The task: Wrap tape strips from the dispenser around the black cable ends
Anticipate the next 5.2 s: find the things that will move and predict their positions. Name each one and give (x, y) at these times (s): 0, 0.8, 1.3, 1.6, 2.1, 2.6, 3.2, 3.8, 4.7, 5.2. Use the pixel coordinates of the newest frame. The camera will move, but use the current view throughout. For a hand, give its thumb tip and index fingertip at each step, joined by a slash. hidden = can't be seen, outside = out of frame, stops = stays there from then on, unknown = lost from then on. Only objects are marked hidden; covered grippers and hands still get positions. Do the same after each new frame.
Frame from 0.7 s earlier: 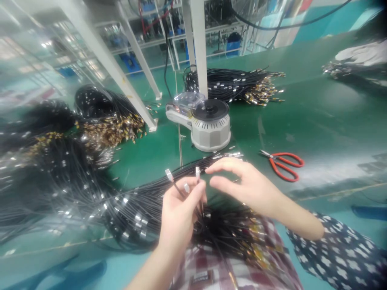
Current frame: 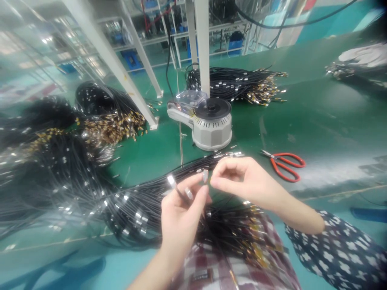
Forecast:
yellow tape strip: hidden (210, 181) (207, 179) (206, 177) (204, 180) (204, 180) (214, 199) hidden hidden hidden
left hand: (209, 187)/(204, 176) (210, 190)/(208, 177) (209, 185)/(207, 180) (204, 183)/(202, 181) (206, 185)/(200, 181) (206, 183)/(204, 189) (216, 203)/(212, 216) (225, 200)/(219, 189) (211, 201)/(208, 201) (210, 191)/(210, 191)
right hand: (210, 183)/(215, 187) (211, 182)/(216, 186) (210, 180)/(214, 187) (216, 167)/(208, 176) (209, 178)/(212, 183) (208, 176)/(210, 183) (213, 201)/(213, 200) (219, 171)/(218, 174) (239, 212)/(227, 225) (273, 168)/(272, 164)

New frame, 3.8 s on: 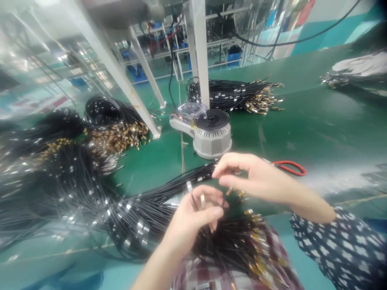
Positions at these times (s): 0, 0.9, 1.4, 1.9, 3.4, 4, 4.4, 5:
red-handled scissors: (288, 168) (288, 168) (279, 173) (280, 172) (293, 218) (290, 219) (279, 163) (280, 157)
small bunch of black cables: (200, 216) (191, 215) (197, 216) (202, 212) (225, 247) (224, 248) (201, 211) (207, 205)
left hand: (226, 209)/(220, 198) (212, 211)/(209, 211) (211, 200)/(211, 200) (216, 198)/(220, 201) (233, 225)/(244, 221) (234, 228)/(244, 226) (216, 192)/(215, 204) (208, 187)/(208, 194)
right hand: (220, 180)/(218, 183) (241, 222)/(229, 236) (275, 176)/(274, 172) (279, 175)/(277, 169) (281, 227)/(302, 220) (275, 218)/(306, 219) (281, 160)/(279, 159) (197, 179)/(197, 174)

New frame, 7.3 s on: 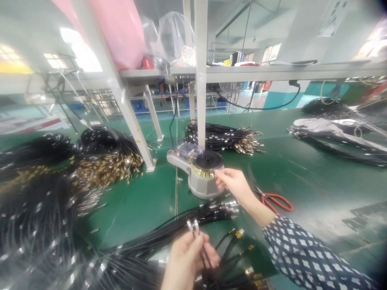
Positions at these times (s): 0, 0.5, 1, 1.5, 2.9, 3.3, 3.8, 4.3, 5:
small bunch of black cables: (200, 247) (201, 249) (200, 246) (201, 248) (209, 259) (211, 261) (216, 264) (217, 264) (214, 274)
yellow tape strip: (215, 173) (223, 168) hidden hidden (228, 247) hidden hidden hidden (217, 245)
yellow tape strip: hidden hidden hidden hidden hidden (226, 222) (209, 210) (208, 212) hidden
left hand: (204, 233)/(206, 240) (205, 233)/(207, 241) (205, 233)/(207, 241) (205, 233)/(208, 242) (217, 244)/(215, 251) (213, 240)/(213, 240) (223, 253)/(225, 261) (223, 250)/(217, 251) (218, 251)/(213, 238)
right hand: (213, 170)/(217, 179) (225, 165)/(225, 170) (215, 169)/(226, 170) (216, 172)/(222, 171) (224, 236)/(221, 242) (229, 230)/(231, 238) (209, 222)/(212, 229) (209, 223)/(212, 228) (217, 245)/(225, 253)

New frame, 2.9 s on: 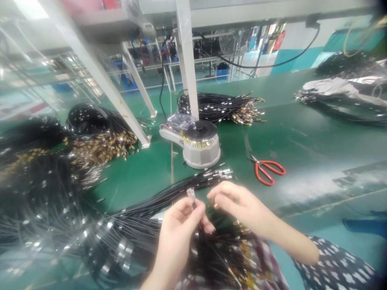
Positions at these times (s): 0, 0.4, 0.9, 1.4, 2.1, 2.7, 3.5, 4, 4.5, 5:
small bunch of black cables: (197, 216) (198, 217) (202, 219) (203, 219) (200, 226) (201, 227) (199, 226) (203, 226) (203, 232) (199, 222)
yellow tape strip: (215, 206) hidden hidden hidden (204, 205) (202, 202) (201, 204) (203, 204) (205, 214) hidden
yellow tape strip: hidden (214, 186) (196, 176) (196, 178) hidden hidden hidden hidden hidden hidden
left hand: (205, 204)/(203, 210) (200, 201)/(201, 201) (210, 211)/(212, 217) (209, 208)/(205, 209) (205, 209)/(201, 199) (205, 208)/(201, 200) (205, 209)/(200, 216) (207, 208)/(205, 212) (213, 223)/(207, 229) (204, 204)/(209, 211)
right hand: (211, 198)/(210, 203) (216, 192)/(218, 199) (196, 186)/(199, 192) (197, 188)/(199, 192) (203, 205)/(211, 211) (203, 202)/(211, 209) (206, 202)/(206, 211) (204, 200)/(209, 211) (204, 214)/(209, 216) (200, 196)/(200, 198)

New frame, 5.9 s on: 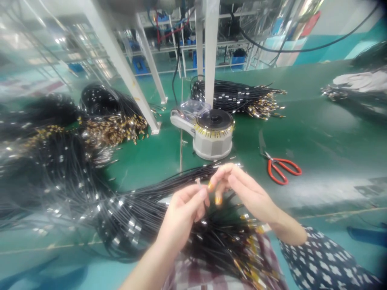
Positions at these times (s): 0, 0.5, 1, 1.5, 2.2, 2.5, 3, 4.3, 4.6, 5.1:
small bunch of black cables: (200, 205) (199, 207) (202, 209) (204, 211) (203, 209) (206, 212) (211, 215) stops
yellow tape strip: (218, 201) (217, 200) (218, 200) (220, 202) (221, 193) (221, 191) (216, 199) (214, 194) stops
yellow tape strip: (210, 187) (214, 181) (216, 181) (217, 183) (218, 180) (226, 179) (221, 182) stops
left hand: (208, 189)/(211, 196) (212, 194)/(207, 201) (216, 196)/(212, 205) (217, 194)/(217, 203) (214, 193)/(211, 202) (212, 195)/(210, 189) (217, 203)/(213, 194) (212, 195)/(211, 193) (217, 200)/(208, 202) (217, 199)/(213, 205)
right hand: (228, 176)/(218, 184) (229, 180)/(220, 182) (232, 184)/(221, 184) (233, 187)/(222, 187) (215, 196)/(222, 182) (221, 192)/(229, 181) (219, 199)/(225, 184) (217, 194)/(223, 184) (217, 196)/(224, 184) (217, 195)/(226, 181)

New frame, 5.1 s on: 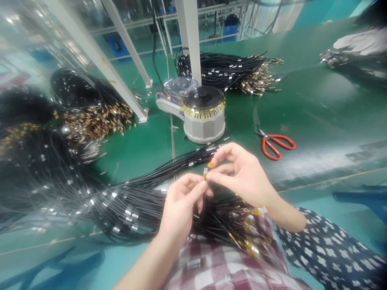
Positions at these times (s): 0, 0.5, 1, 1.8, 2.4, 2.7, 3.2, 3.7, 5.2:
small bunch of black cables: (204, 195) (203, 194) (202, 199) (184, 166) hidden hidden hidden hidden hidden
black cable with metal connector: hidden hidden hidden (218, 175) (217, 178) (209, 190) (202, 190) (198, 189) (205, 189)
yellow tape strip: (210, 164) (212, 161) (207, 162) (239, 140) (239, 148) (214, 161) (215, 185) (216, 185) (209, 175)
left hand: (209, 181)/(206, 186) (211, 181)/(204, 184) (208, 184)/(208, 191) (184, 167)/(189, 171) (201, 192)/(207, 193) (215, 182)/(215, 185) (213, 180)/(211, 190) (213, 182)/(207, 189) (209, 183)/(209, 172)
right hand: (208, 176)/(217, 162) (207, 177)/(218, 166) (205, 182)/(216, 164) (239, 143)/(245, 140) (236, 155)/(242, 151) (221, 166)/(223, 159) (219, 185)/(218, 181) (221, 185)/(218, 185) (210, 177)/(213, 181)

